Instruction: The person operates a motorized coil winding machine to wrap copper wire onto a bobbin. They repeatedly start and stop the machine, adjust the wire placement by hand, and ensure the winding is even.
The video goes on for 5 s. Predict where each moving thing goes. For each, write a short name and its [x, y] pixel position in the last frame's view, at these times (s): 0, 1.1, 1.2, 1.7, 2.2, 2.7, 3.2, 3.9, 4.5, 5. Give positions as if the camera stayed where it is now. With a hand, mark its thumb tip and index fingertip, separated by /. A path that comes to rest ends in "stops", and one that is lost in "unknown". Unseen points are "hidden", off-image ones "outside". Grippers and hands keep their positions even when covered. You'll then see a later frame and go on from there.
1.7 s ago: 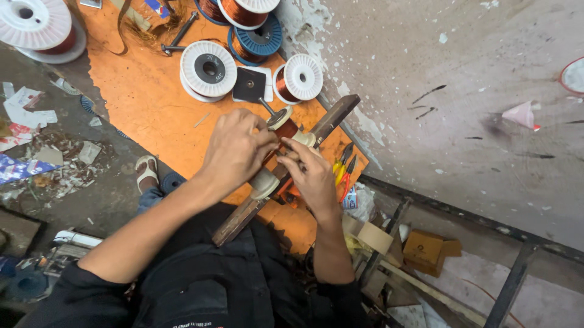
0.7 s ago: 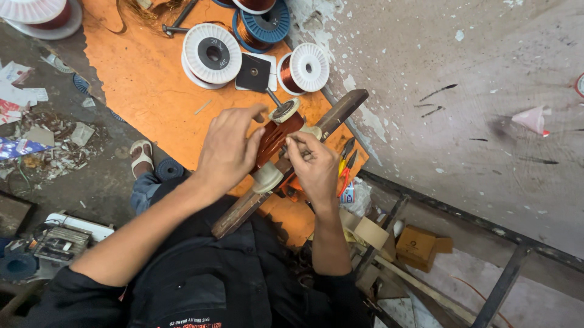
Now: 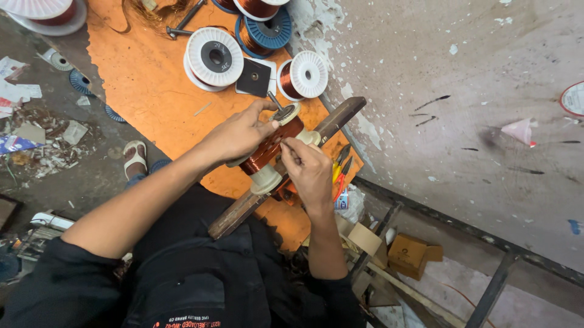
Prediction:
left hand: [277, 124]/[272, 107] [279, 132]/[272, 112] [278, 131]/[273, 112] [274, 138]/[275, 114] [277, 148]/[278, 141] [289, 151]/[289, 148] [272, 150]/[283, 145] [276, 143]/[287, 139] [276, 143]/[288, 138] [277, 155]/[286, 141]
right hand: [283, 146]/[287, 138] [282, 158]/[285, 150] [281, 160]/[282, 151] [288, 151]/[293, 146] [285, 156]/[290, 145] [283, 159]/[288, 156] [289, 153]/[294, 146] [285, 153]/[291, 148] [288, 153]/[293, 149] [326, 181]/[333, 174]

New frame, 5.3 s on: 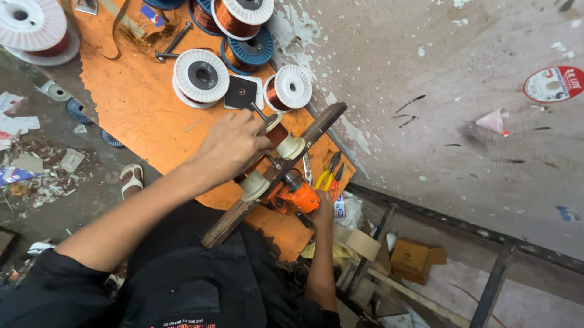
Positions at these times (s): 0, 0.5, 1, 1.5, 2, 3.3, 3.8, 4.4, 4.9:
wooden winding arm with bobbins and copper coil: [266, 160] [263, 160] [263, 160] [262, 159] [266, 156] [266, 149] [279, 152] [278, 145] [282, 141]
metal scissors: [308, 173] [319, 177] [307, 179] [338, 173] [320, 177] [318, 166] stops
orange crank handle with black grip: [299, 216] [299, 216] [299, 216] [299, 216] [299, 216] [292, 219] [319, 221] [337, 184] [310, 203]
left hand: [263, 154]/[267, 149] [266, 150]/[266, 144] [265, 149]/[269, 144] [272, 162]/[248, 108] [214, 114]/[232, 122] [170, 223]/[174, 221] [206, 195]/[208, 196] [218, 178]/[221, 180] [219, 176]/[221, 178]
right hand: [302, 207]/[313, 192] [311, 196]/[325, 179] [308, 210]/[320, 175] [321, 199]/[348, 171] [314, 193]/[327, 180] [279, 229]/[291, 225] [330, 218]/[326, 234] [354, 169]/[349, 181] [312, 200]/[310, 206]

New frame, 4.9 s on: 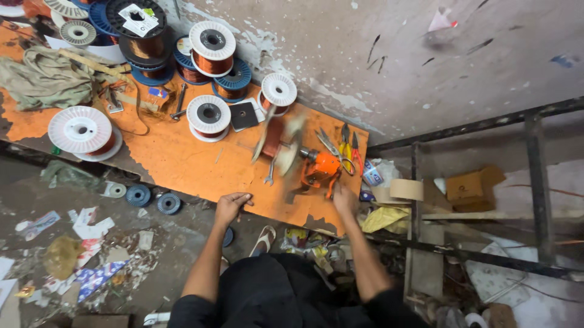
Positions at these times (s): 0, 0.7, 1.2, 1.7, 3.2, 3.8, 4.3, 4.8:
wooden winding arm with bobbins and copper coil: [282, 143] [284, 149] [281, 148] [279, 154] [285, 145] [286, 155] [283, 149] [283, 141]
orange crank handle with black grip: [333, 185] [351, 157] [336, 190] [340, 161] hidden [352, 162] [348, 183] [333, 192]
right hand: [335, 183]/[338, 190] [365, 140]/[365, 153] [349, 191]/[349, 209] [347, 148]/[348, 156] [342, 150]/[347, 157] [365, 143]/[365, 158] [373, 171]/[371, 186] [341, 190]/[345, 206]

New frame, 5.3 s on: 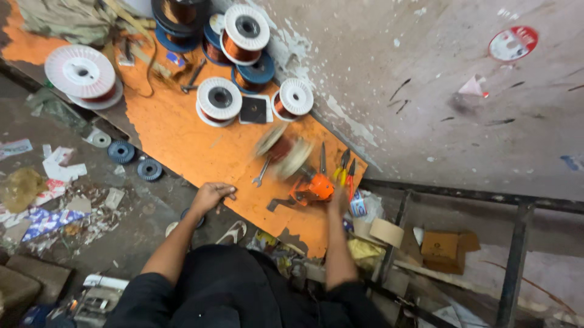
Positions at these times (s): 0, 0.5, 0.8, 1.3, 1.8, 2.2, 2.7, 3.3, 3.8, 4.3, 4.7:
orange crank handle with black grip: [335, 200] [349, 190] [321, 203] [333, 202] [345, 200] [319, 204] [334, 198] [352, 190] [334, 219] [338, 212] [341, 205]
right hand: [330, 183]/[334, 184] [371, 174]/[365, 187] [323, 199]/[326, 203] [358, 169]/[357, 180] [373, 186]/[368, 198] [324, 202]/[322, 208] [356, 168]/[353, 179] [374, 170]/[370, 185] [347, 213]/[347, 225] [326, 186]/[330, 190] [369, 195]/[365, 211]

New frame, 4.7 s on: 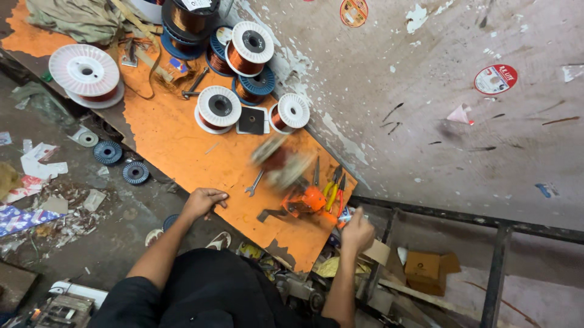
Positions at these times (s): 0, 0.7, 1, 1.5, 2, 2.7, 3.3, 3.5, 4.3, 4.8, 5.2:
wooden winding arm with bobbins and copper coil: [282, 163] [286, 158] [278, 162] [285, 159] [282, 163] [285, 154] [284, 155] [284, 159] [289, 149] [283, 155] [284, 151]
orange crank handle with black grip: [329, 218] [316, 227] [339, 210] [334, 217] [329, 224] [324, 224] [319, 225] [330, 220] [337, 191] [324, 207] [320, 208]
left hand: [224, 195]/[226, 197] [225, 194]/[227, 197] [225, 195]/[227, 197] [226, 195]/[228, 198] [227, 195]/[228, 199] [227, 192]/[229, 195] [227, 193]/[229, 195] [228, 193]/[229, 195] [233, 191]/[234, 192] [253, 185]/[255, 185] [260, 186]/[263, 188]
right hand: [357, 209]/[352, 224] [322, 229]/[322, 242] [361, 195]/[357, 208] [313, 203]/[316, 206] [344, 216]/[341, 230] [320, 191]/[323, 193] [326, 225]/[324, 240] [346, 213]/[343, 229] [350, 177]/[347, 183] [326, 197]/[327, 197] [321, 205]/[319, 209]

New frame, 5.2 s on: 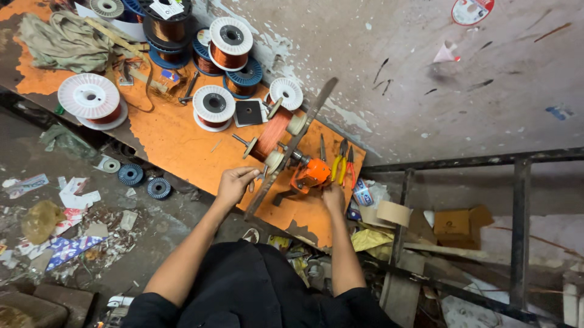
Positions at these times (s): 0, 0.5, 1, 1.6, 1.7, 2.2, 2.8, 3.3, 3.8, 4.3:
wooden winding arm with bobbins and copper coil: [278, 138] [276, 148] [291, 146] [262, 147] [262, 145] [253, 145] [248, 138] [249, 138] [260, 145] [264, 143]
orange crank handle with black grip: [324, 186] [324, 188] [317, 203] stops
left hand: [257, 172]/[260, 174] [263, 170]/[268, 171] [252, 189]/[257, 189] [224, 208]/[227, 209] [224, 207]/[225, 209] [185, 173]/[189, 169] [144, 113]/[145, 111] [135, 111]/[134, 110] [152, 148]/[149, 147] [224, 172]/[221, 168]
right hand: [325, 182]/[324, 188] [326, 187]/[325, 188] [283, 204]/[277, 191] [261, 155]/[263, 152] [258, 153]/[259, 150] [251, 155]/[252, 153] [248, 153]/[250, 152] [248, 151]/[248, 149] [257, 154]/[256, 152] [255, 153]/[256, 149]

